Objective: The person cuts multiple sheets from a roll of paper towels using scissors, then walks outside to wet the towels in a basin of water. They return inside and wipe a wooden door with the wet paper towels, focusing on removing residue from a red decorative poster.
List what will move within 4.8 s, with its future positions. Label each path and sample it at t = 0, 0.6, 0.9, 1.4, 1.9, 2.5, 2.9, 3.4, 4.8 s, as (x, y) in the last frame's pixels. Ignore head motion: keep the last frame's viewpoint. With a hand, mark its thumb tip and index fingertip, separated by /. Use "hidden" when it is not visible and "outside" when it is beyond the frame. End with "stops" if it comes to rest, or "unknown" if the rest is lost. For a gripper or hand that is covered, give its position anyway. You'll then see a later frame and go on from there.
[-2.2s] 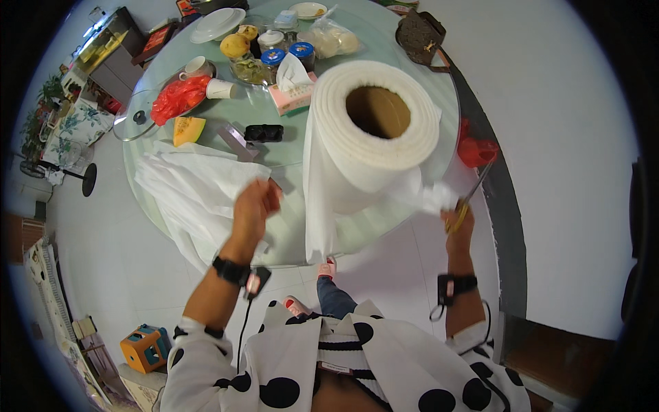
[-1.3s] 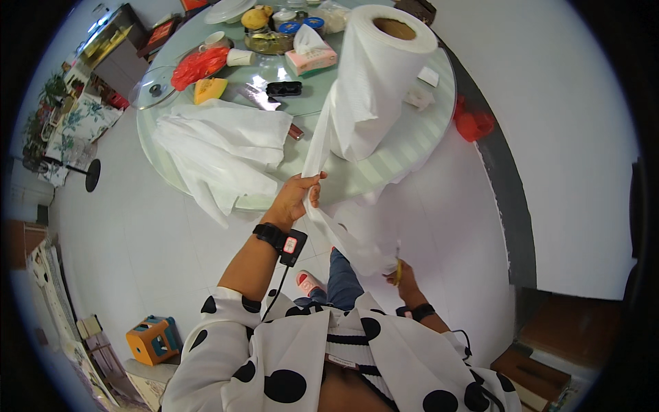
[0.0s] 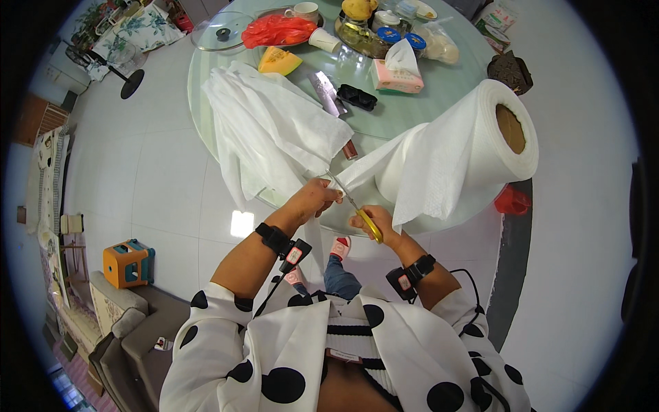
yellow-handled scissors: (359, 211) (356, 205) (355, 208) (370, 208) (386, 261) (422, 264) (475, 200) hidden (375, 266)
left hand: (340, 196)/(337, 201) (344, 198)/(340, 205) (346, 207)/(341, 212) (355, 233)/(352, 230) (235, 27)/(239, 26) (373, 168)/(371, 160) (431, 104)/(440, 98) (421, 82)/(426, 84) (339, 222)/(341, 220)
right hand: (351, 221)/(358, 222) (343, 217)/(357, 220) (345, 217)/(354, 220) (365, 211)/(366, 221) (371, 257)/(376, 263) (411, 263)/(413, 270) (473, 177)/(475, 176) (479, 157)/(485, 154) (360, 284)/(371, 270)

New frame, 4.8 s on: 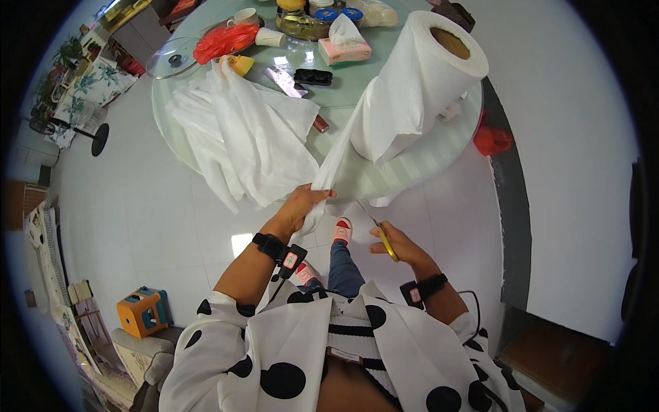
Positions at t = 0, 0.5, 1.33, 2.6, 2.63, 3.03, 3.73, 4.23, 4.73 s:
yellow-handled scissors: (379, 229) (353, 200) (342, 184) (377, 216) (377, 215) (381, 220) (422, 203) (458, 171) (492, 137)
left hand: (330, 192)/(332, 192) (312, 173)/(312, 181) (323, 183)/(318, 185) (255, 101)/(250, 86) (256, 102)/(253, 91) (235, 122)/(228, 113) (322, 62)/(324, 61) (396, 49)/(403, 49) (336, 61)/(343, 68)
right hand: (370, 249)/(376, 234) (353, 199)/(348, 211) (336, 192)/(339, 196) (369, 228)/(376, 228) (370, 227)/(377, 228) (375, 230)/(381, 228) (410, 213)/(414, 211) (444, 91)/(441, 84) (474, 142)/(477, 138)

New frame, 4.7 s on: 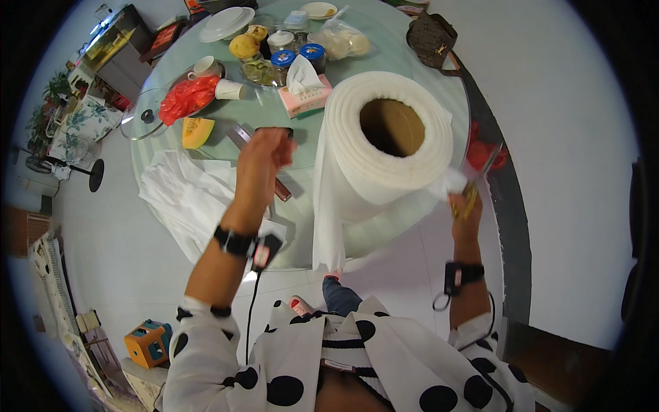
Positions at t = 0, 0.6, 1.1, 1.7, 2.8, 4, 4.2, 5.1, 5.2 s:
yellow-handled scissors: (474, 187) (362, 337) (371, 339) (334, 270) (320, 243) (305, 241) (294, 274) (412, 120) (407, 122)
left hand: (278, 137)/(288, 141) (327, 264)/(355, 264) (304, 256)/(312, 251) (279, 251)/(286, 245) (289, 252)/(295, 249) (301, 273)/(295, 270) (292, 293)/(288, 287) (117, 283)/(135, 264) (106, 279)/(124, 263)
right hand: (451, 196)/(455, 189) (356, 353)/(354, 346) (363, 354)/(362, 346) (331, 275)/(327, 280) (319, 247)/(319, 252) (296, 264)/(312, 254) (304, 295)/(304, 278) (445, 119)/(421, 106) (438, 117)/(413, 103)

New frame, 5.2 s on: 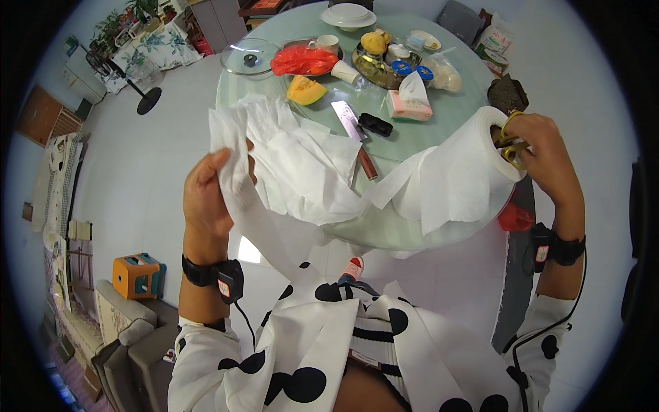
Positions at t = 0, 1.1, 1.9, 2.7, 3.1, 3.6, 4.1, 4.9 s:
bunch of white paper towel strips: (299, 163) (283, 163) (278, 143) (312, 226) outside outside outside outside
left hand: (223, 148)/(251, 145) (247, 148)/(248, 150) (263, 170)/(265, 166) (306, 275)/(317, 262) outside outside outside outside
right hand: (529, 146)/(522, 133) (308, 181)/(326, 165) (309, 145)/(316, 129) (339, 340)/(367, 315) outside outside outside outside

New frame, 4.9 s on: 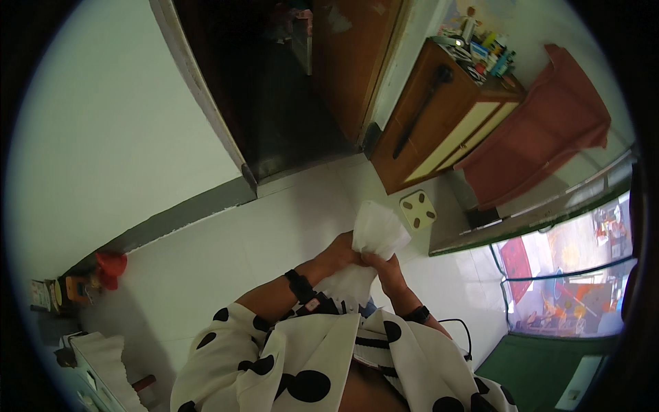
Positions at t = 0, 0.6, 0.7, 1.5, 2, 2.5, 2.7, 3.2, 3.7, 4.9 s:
bunch of white paper towel strips: (369, 247) (263, 140) (261, 137) (251, 90) (249, 81) (251, 72) (250, 76) (254, 64) (252, 60) (233, 66)
wooden door with red poster: (348, 62) (348, 62) (348, 62) (348, 62) outside outside outside outside outside outside
left hand: (369, 264)/(375, 240) (270, 144)/(263, 137) (267, 140)/(260, 134) (256, 91)/(249, 90) (258, 79)/(246, 84) (259, 69)/(247, 76) (259, 73)/(248, 78) (262, 64)/(251, 66) (259, 63)/(250, 60) (234, 67)/(232, 68)
right hand: (367, 254)/(364, 241) (340, 98)/(340, 101) (336, 88)/(336, 91) (316, 27)/(318, 28) (298, 7)/(300, 6) (288, 5)/(290, 4) (284, 5)/(287, 3) (269, 5)/(271, 3) (258, 13)/(256, 21) (243, 24)/(243, 28)

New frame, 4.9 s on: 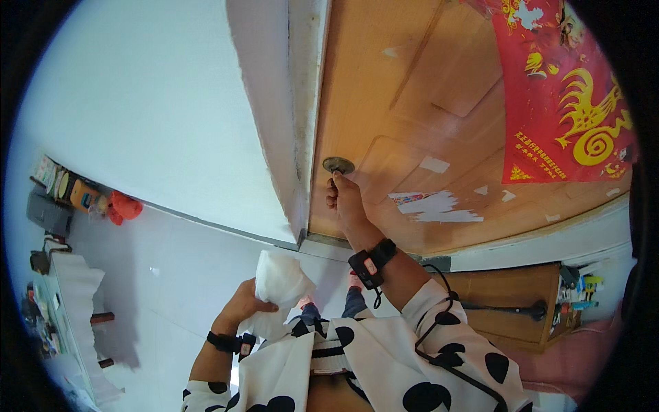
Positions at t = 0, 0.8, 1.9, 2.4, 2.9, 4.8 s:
bunch of white paper towel strips: (278, 290) (330, 294) outside outside outside (559, 399)
wooden door with red poster: (453, 129) (370, 101) (370, 101) hidden hidden hidden
left hand: (276, 312)/(276, 287) (321, 312)/(332, 289) outside outside outside (559, 401)/(561, 397)
right hand: (334, 173)/(329, 185) (385, 287)/(379, 294) outside outside outside outside

